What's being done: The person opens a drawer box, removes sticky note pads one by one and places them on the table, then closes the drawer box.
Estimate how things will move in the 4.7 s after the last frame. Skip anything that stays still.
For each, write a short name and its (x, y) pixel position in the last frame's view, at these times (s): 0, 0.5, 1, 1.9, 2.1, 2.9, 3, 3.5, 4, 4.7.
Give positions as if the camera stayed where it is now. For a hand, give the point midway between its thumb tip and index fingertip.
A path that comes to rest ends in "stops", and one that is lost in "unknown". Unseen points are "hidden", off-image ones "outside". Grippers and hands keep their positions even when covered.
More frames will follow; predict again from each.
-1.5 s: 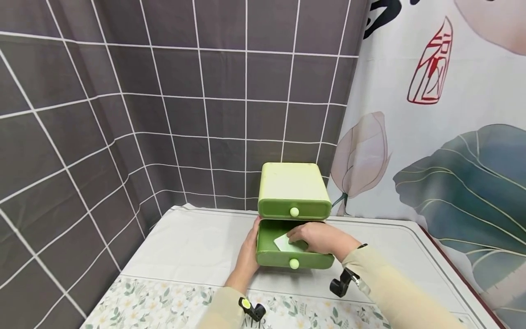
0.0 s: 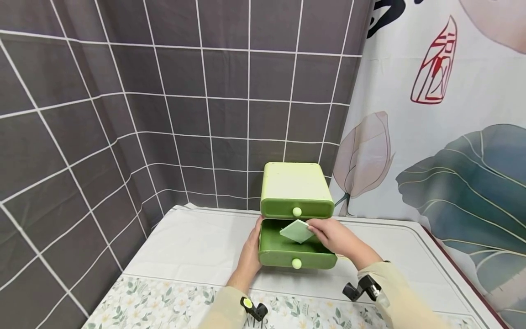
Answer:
light green sticky note pad: (297, 231) (321, 221) (354, 231) (353, 239) (352, 240) (356, 243) stops
green drawer with round knob: (297, 253) (297, 253) (297, 253) (297, 253) (297, 253) (297, 253) (297, 253) (299, 255) (298, 250) (296, 239)
left hand: (267, 234) (268, 234) (269, 235) (269, 235) (270, 235) (261, 243) (260, 246) (270, 251) (269, 245) (277, 242)
right hand: (310, 231) (336, 223) (366, 236) (369, 248) (370, 249) (354, 250) (349, 254) (336, 251) (333, 248) (320, 243)

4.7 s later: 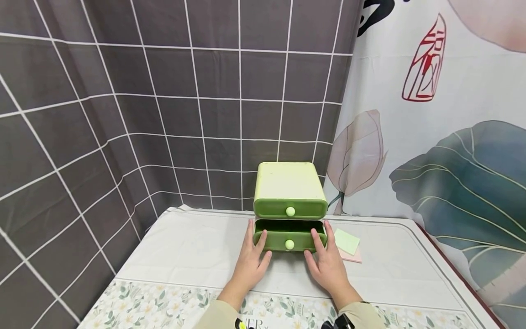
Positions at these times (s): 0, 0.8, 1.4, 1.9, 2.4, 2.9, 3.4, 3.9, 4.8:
green drawer with round knob: (289, 239) (289, 232) (289, 230) stops
left hand: (271, 242) (270, 241) (269, 240) (267, 240) (266, 239) (257, 230) (260, 228) stops
right hand: (314, 242) (311, 239) (312, 238) (312, 239) (314, 238) (302, 247) (289, 251) (288, 251) (290, 255)

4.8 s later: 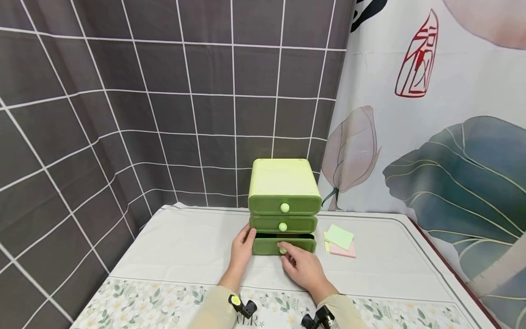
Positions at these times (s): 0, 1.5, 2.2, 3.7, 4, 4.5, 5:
green drawer with round knob: (284, 245) (283, 245) (283, 244) (283, 252) (283, 254) (283, 257) (283, 261)
right hand: (285, 252) (283, 255) (282, 257) (283, 270) (284, 272) (284, 277) (283, 282)

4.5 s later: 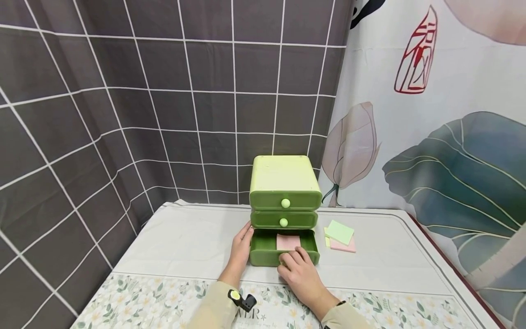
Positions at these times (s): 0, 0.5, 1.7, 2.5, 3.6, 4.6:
pink sticky note pad: (288, 242) (288, 242) (288, 242) (286, 250) (288, 239) (336, 230)
right hand: (285, 271) (284, 276) (292, 253) (295, 254) (302, 242) (351, 235)

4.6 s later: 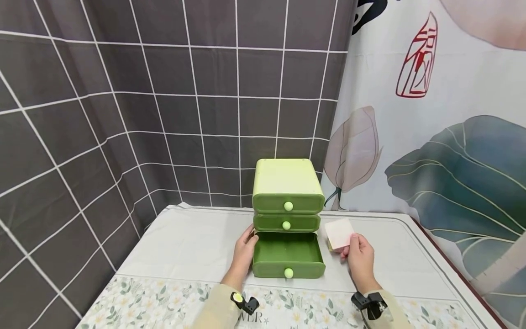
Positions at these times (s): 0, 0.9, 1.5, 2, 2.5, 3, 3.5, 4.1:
green drawer with round knob: (288, 262) (288, 262) (288, 262) (288, 262) (288, 256) (287, 250) (287, 246) (286, 241)
left hand: (259, 230) (258, 236) (261, 246) (264, 248) (265, 247) (263, 243) (261, 238) (258, 235)
right hand: (354, 238) (356, 242) (328, 241) (317, 250) (315, 246) (316, 241) (315, 238) (313, 235)

